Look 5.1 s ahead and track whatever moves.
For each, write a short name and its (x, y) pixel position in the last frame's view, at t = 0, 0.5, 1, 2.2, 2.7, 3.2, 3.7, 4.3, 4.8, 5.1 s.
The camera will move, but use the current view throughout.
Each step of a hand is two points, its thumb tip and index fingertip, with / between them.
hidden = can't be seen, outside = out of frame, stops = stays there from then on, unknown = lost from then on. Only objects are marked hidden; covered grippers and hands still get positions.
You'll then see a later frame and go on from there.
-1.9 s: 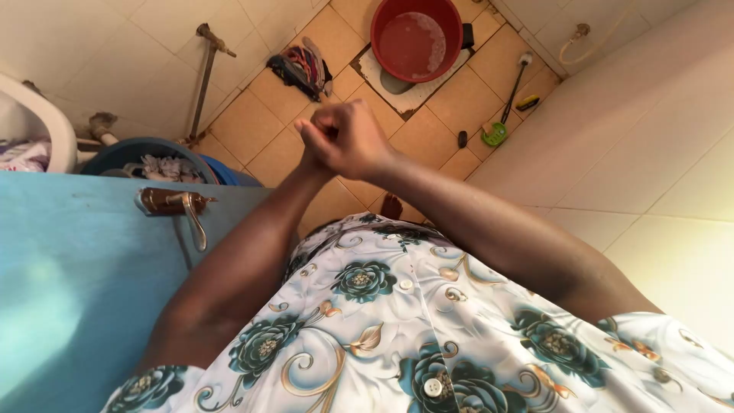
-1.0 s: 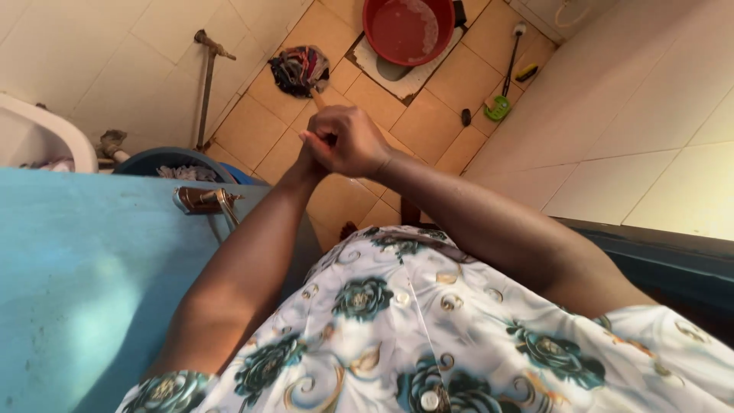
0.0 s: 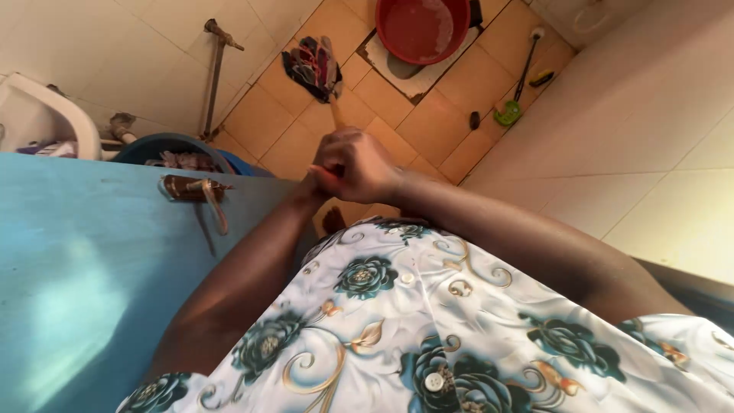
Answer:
rag mop with wooden handle: (318, 72) (310, 78) (324, 76) (320, 73) (326, 66) (328, 69) (318, 79) (317, 86) (314, 97) (318, 96)
left hand: (352, 146)/(358, 147) (338, 130)/(348, 135) (327, 135)/(338, 140) (331, 138)/(345, 140) (362, 138)/(362, 137) (355, 132)/(366, 125) (383, 142)/(374, 137) (364, 156)/(358, 145) (360, 168)/(353, 158) (353, 169)/(352, 165)
right hand: (314, 171)/(332, 173) (306, 159)/(332, 161) (312, 159)/(328, 161) (297, 168)/(318, 168) (316, 167)/(332, 168) (319, 161)/(343, 164) (338, 143)/(363, 151) (325, 169)/(349, 174) (317, 188)/(342, 191) (309, 177)/(324, 180)

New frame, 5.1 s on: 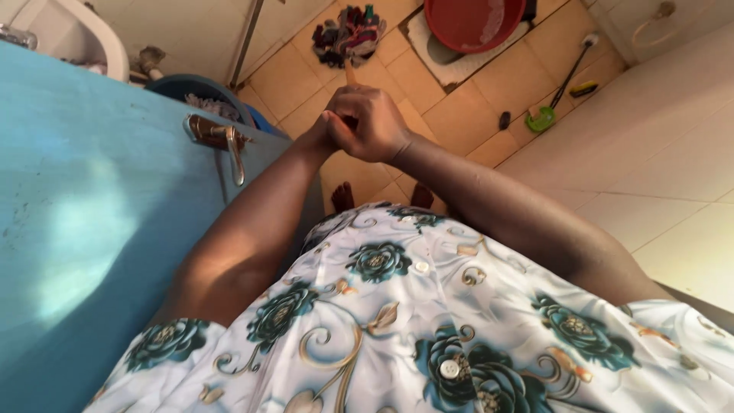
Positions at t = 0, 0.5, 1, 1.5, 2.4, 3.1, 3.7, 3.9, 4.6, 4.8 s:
rag mop with wooden handle: (349, 42) (340, 50) (339, 53) (336, 50) (338, 40) (333, 44) (335, 38) (335, 47) stops
left hand: (368, 133)/(368, 129) (352, 102)/(371, 106) (354, 99)/(375, 96) (328, 106)/(347, 104) (362, 86)/(378, 78) (378, 108)/(389, 110) (370, 116)/(382, 114) (361, 114)/(373, 113) (370, 124)/(372, 115) (369, 130)/(373, 123)
right hand: (326, 122)/(341, 129) (316, 123)/(328, 129) (316, 158)/(333, 160) (293, 132)/(311, 140) (314, 95)/(323, 97) (302, 120)/(321, 128) (314, 126)/(323, 129) (316, 143)/(324, 146) (321, 126)/(335, 131) (322, 120)/(332, 126)

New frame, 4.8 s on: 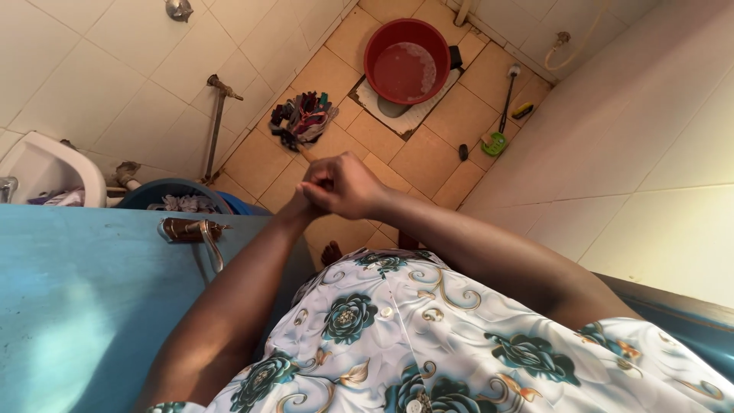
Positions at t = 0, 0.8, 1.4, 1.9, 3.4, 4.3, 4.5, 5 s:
rag mop with wooden handle: (302, 124) (302, 124) (290, 121) (289, 121) (292, 129) (288, 129) stops
left hand: (351, 186)/(353, 178) (349, 204)/(345, 193) (341, 192)/(337, 189) (351, 196)/(343, 184) (338, 192)/(333, 180) (339, 196)/(339, 187) stops
right hand: (303, 190)/(314, 192) (301, 208)/(311, 210) (293, 199)/(305, 201) (298, 196)/(309, 199) (283, 187)/(297, 193) (286, 230)/(296, 229) (281, 213)/(291, 212) (287, 213)/(294, 214)

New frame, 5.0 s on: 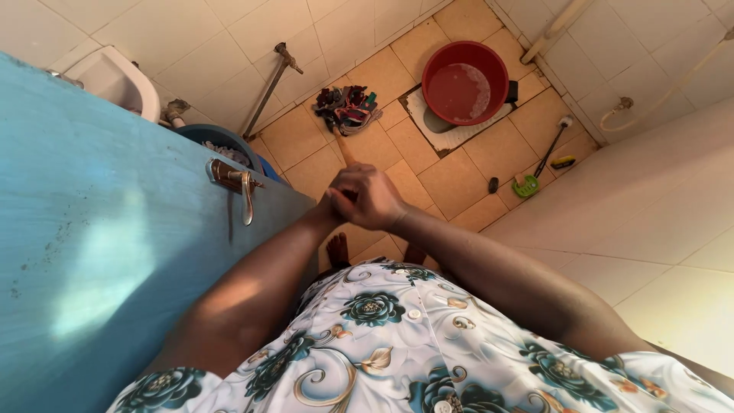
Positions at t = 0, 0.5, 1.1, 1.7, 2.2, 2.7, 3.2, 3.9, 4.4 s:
right hand: (332, 196)/(337, 199) (338, 191)/(347, 193) (332, 197)/(337, 196) (329, 196)/(331, 195) (321, 207)/(320, 205) (329, 201)/(334, 202) (329, 203)/(334, 203) (332, 211)/(334, 210) (335, 205)/(337, 205)

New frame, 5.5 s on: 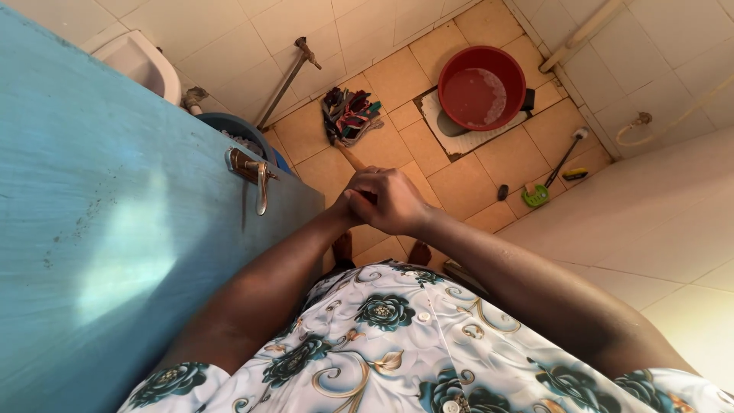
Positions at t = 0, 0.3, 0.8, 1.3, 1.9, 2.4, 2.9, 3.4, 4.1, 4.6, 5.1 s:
rag mop with wooden handle: (349, 119) (341, 114) (346, 117) (347, 115) (346, 120) (349, 124) (340, 125) (346, 122) (379, 125) (383, 120) (388, 122)
left hand: (389, 197)/(384, 188) (386, 195)/(383, 185) (378, 200)/(378, 191) (380, 205)/(380, 195) (375, 200)/(370, 193) (369, 210)/(369, 196) (372, 183)/(367, 179) (383, 189)/(379, 182) (387, 183)/(393, 175) (395, 196)/(400, 183) (407, 195)/(409, 183)
right hand: (351, 196)/(352, 196) (351, 193)/(358, 194) (343, 201)/(351, 205) (345, 208)/(355, 212) (341, 196)/(344, 197) (334, 198)/(339, 199) (339, 183)/(337, 173) (337, 182)/(349, 187) (345, 206)/(360, 206) (361, 209)/(372, 205) (370, 193)/(380, 198)

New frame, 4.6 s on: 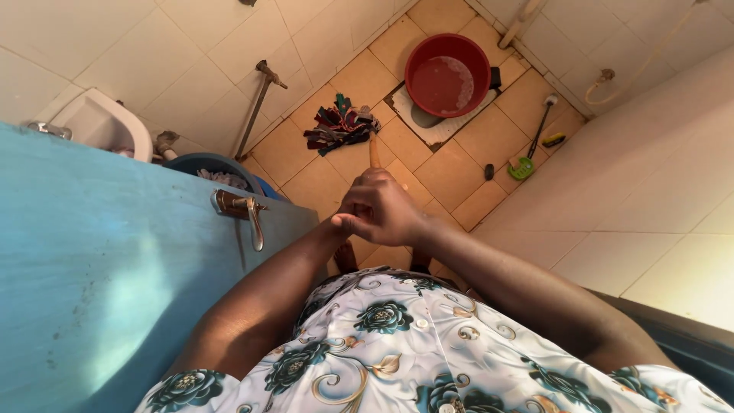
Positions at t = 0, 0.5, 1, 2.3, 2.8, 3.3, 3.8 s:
rag mop with wooden handle: (347, 126) (355, 125) (352, 124) (358, 132) (366, 127) (371, 125) (373, 124)
left hand: (378, 197)/(380, 183) (393, 192)/(392, 179) (384, 188)/(386, 180) (390, 200)/(392, 195) (385, 219)/(387, 211) (396, 198)/(397, 189) (399, 197)/(399, 186)
right hand: (340, 221)/(350, 214) (348, 202)/(359, 205) (354, 194)/(357, 194) (360, 205)/(364, 205) (358, 193)/(369, 197) (366, 207)/(366, 205) (364, 206)/(377, 211)

